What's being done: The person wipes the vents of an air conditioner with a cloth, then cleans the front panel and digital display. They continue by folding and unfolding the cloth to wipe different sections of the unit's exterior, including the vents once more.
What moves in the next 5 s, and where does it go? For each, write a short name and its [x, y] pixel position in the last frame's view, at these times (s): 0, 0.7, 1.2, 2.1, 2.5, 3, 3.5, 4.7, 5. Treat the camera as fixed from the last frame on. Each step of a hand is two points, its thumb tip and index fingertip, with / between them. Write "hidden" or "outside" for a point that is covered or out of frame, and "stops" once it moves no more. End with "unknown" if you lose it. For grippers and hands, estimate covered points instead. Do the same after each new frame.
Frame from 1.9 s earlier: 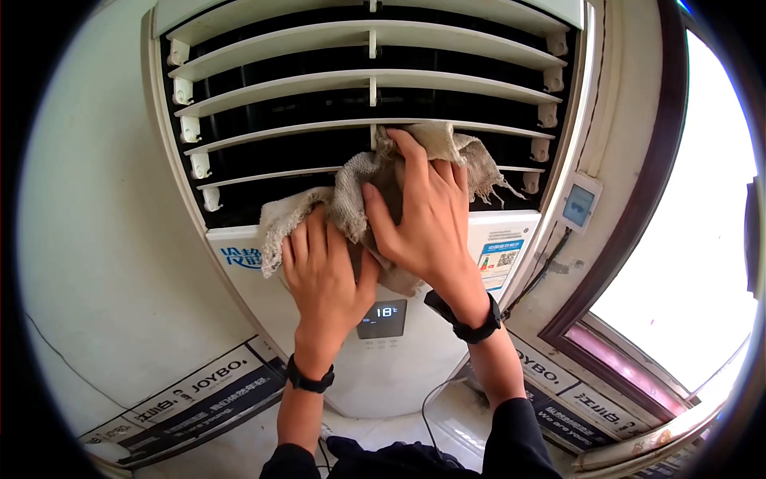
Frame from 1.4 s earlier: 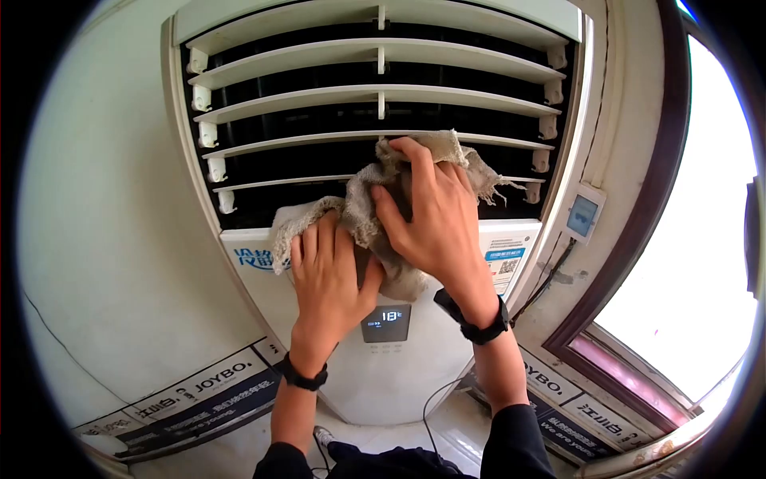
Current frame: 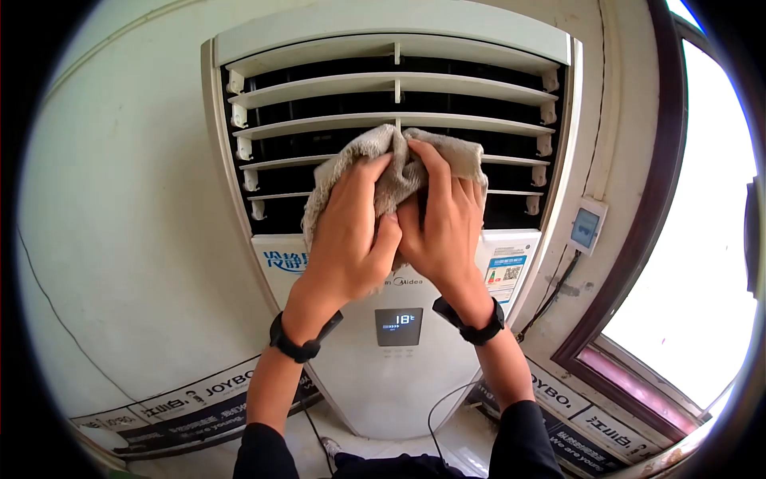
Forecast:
frayed beige cleaning cloth: [397, 177] [382, 165] [402, 306] [400, 248] [400, 237] [397, 235] stops
left hand: [389, 217]/[389, 162] [373, 201]/[374, 152] [398, 320]/[378, 270] [385, 261]/[358, 225] [372, 232]/[354, 223] [373, 232]/[350, 228] stops
right hand: [408, 199]/[417, 143] [399, 184]/[391, 133] [421, 310]/[438, 266] [420, 256]/[439, 222] [431, 227]/[447, 211] [430, 232]/[446, 215] [435, 233]/[448, 221] [441, 234]/[451, 232] [441, 241]/[449, 229]

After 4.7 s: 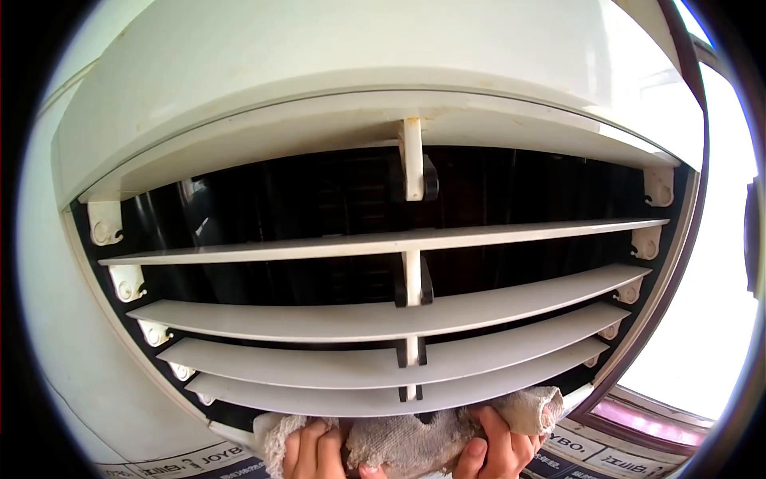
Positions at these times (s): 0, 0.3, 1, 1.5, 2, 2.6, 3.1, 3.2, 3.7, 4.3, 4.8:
frayed beige cleaning cloth: [407, 441] [406, 440] [407, 441] [412, 437] [416, 443] [411, 456] [409, 467] [409, 468] outside outside outside
left hand: [377, 459]/[340, 429] [378, 459]/[340, 427] [380, 457]/[337, 421] [375, 452]/[339, 425] [369, 448]/[345, 432] [359, 455]/[337, 437] outside/[338, 436] [366, 478]/[335, 433] [290, 467]/[225, 421] [217, 426]/[206, 427] outside
right hand: [474, 439]/[482, 410] [471, 440]/[479, 408] [475, 438]/[478, 404] [469, 430]/[478, 400] [469, 428]/[481, 405] [455, 450]/[479, 427] [440, 463]/[479, 430] [442, 466]/[484, 432] [518, 439]/[580, 405] [572, 421]/[596, 398] [589, 410]/[594, 394]

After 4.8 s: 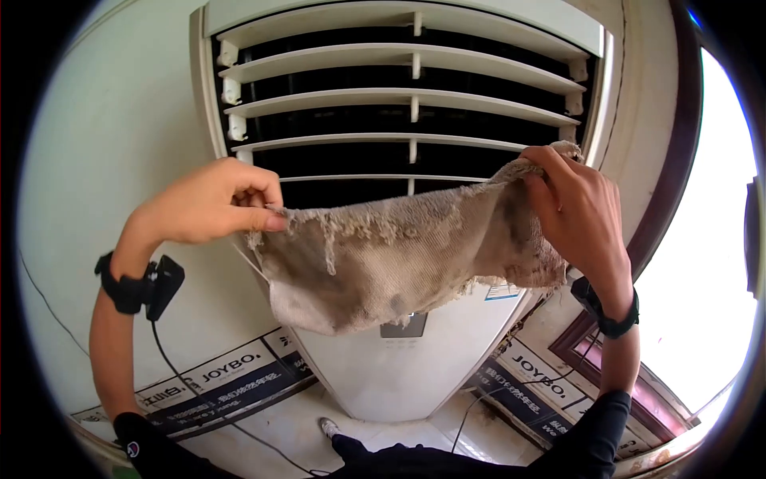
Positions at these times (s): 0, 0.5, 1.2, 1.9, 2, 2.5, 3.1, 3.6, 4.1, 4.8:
frayed beige cleaning cloth: [405, 251] [364, 201] [419, 120] [406, 126] [403, 124] [398, 122] [395, 102] [396, 117] [425, 141] [450, 394]
left hand: [280, 225]/[267, 221] [275, 90]/[256, 90] [297, 22]/[308, 12] [347, 52]/[324, 49] [364, 49]/[334, 53] [389, 54]/[363, 54] [375, 28]/[387, 30] [385, 34]/[348, 47] [360, 78]/[374, 34] [421, 375]/[430, 365]
right hand: [535, 177]/[534, 163] [490, 151]/[531, 149] [536, 49]/[540, 39] [483, 72]/[502, 49] [460, 70]/[475, 52] [434, 59]/[458, 63] [413, 45]/[450, 65] [445, 61]/[471, 56] [485, 287]/[519, 237] [457, 421]/[464, 360]

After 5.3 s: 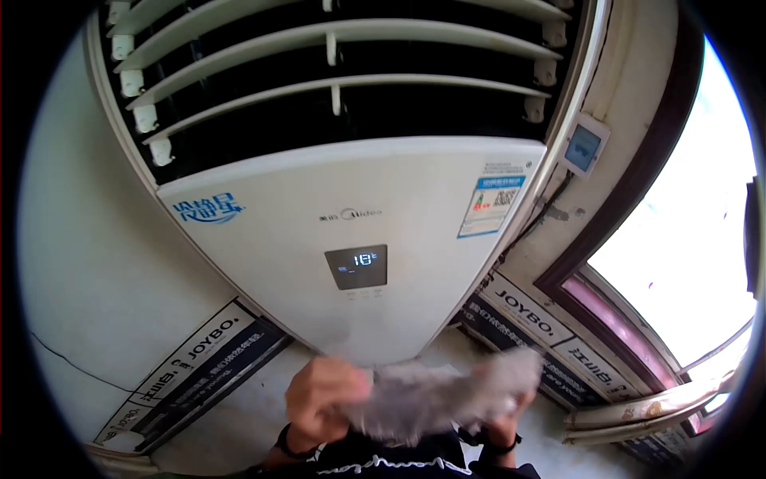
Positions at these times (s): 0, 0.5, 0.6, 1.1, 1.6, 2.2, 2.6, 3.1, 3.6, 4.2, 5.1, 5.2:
frayed beige cleaning cloth: [437, 401] [428, 247] [425, 275] [543, 295] [274, 206] [483, 175] [532, 168] [286, 180] [230, 216] [409, 179] [426, 164] [375, 168]
left hand: [364, 393]/[363, 390] [354, 285]/[348, 295] [363, 305]/[359, 313] [531, 331]/[536, 270] [185, 300]/[185, 258] [436, 242]/[399, 185] [519, 247]/[492, 187] [256, 285]/[226, 250] [211, 262]/[189, 232] [440, 274]/[382, 213] [413, 269]/[350, 219] [361, 281]/[306, 234]
right hand: [478, 406]/[510, 368] [468, 282]/[491, 243] [467, 301]/[486, 264] [535, 307]/[579, 276] [184, 272]/[175, 199] [414, 196]/[428, 127] [499, 183]/[523, 144] [233, 215]/[237, 178] [161, 235]/[162, 191] [357, 220]/[339, 162] [376, 215]/[370, 142] [325, 223]/[307, 151]

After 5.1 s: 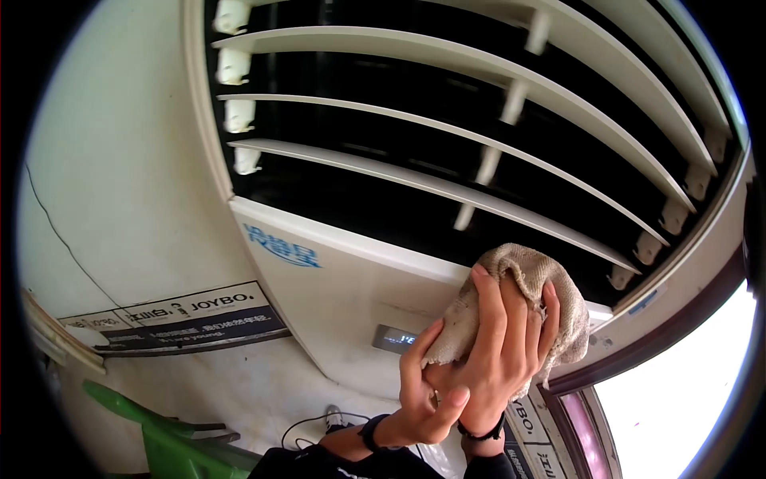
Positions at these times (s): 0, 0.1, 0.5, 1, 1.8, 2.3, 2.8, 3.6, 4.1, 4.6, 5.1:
frayed beige cleaning cloth: [517, 311] [475, 301] [318, 242] [311, 244] [308, 296] [311, 361] [309, 368] [246, 255] [427, 307] [515, 372] [389, 380]
left hand: [462, 394]/[425, 320] [416, 389]/[378, 315] [249, 320]/[255, 267] [268, 328]/[273, 278] [268, 338]/[304, 325] [294, 337]/[290, 336] [294, 347]/[284, 345] [247, 292]/[240, 265] [434, 337]/[445, 299] [500, 399]/[520, 369] [382, 386]/[390, 371]
right hand: [453, 335]/[481, 274] [406, 325]/[421, 261] [246, 273]/[225, 218] [262, 260]/[229, 214] [285, 359]/[288, 303] [323, 389]/[331, 352] [324, 381]/[312, 360] [213, 320]/[234, 265] [388, 356]/[484, 333] [512, 380]/[539, 367] [402, 398]/[424, 385]

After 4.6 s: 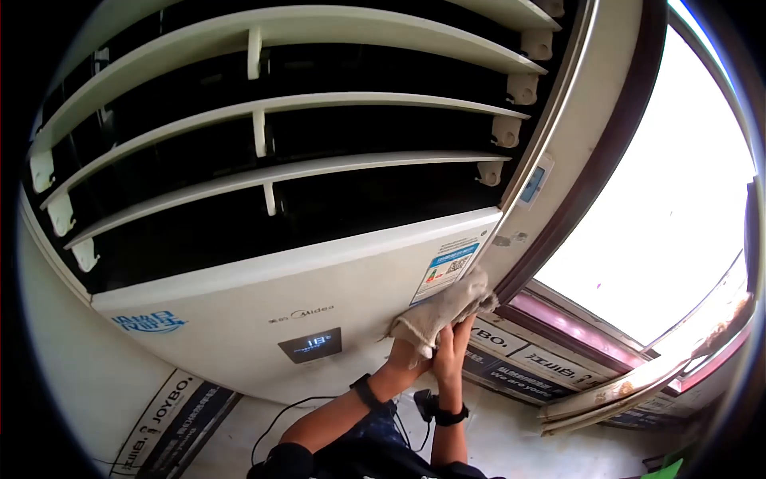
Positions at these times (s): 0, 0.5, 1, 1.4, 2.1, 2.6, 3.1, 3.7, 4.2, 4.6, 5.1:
frayed beige cleaning cloth: [443, 311] [341, 382] [229, 360] [285, 316] [191, 356] [360, 304] [383, 296] [176, 347] [139, 410] [143, 419] [138, 444]
left hand: [448, 342]/[446, 307] [340, 389]/[337, 373] [240, 370]/[232, 360] [306, 344]/[283, 309] [249, 358]/[220, 333] [391, 338]/[378, 296] [410, 324]/[397, 283] [167, 365]/[150, 352] [151, 453]/[137, 410] [163, 473]/[149, 439] outside
right hand: [443, 321]/[463, 294] [362, 391]/[373, 368] [287, 434]/[272, 405] [296, 407]/[290, 381] [183, 412]/[150, 379] [366, 342]/[396, 296] [397, 344]/[416, 300] [226, 458]/[178, 432] outside/[185, 464] outside/[176, 466] outside

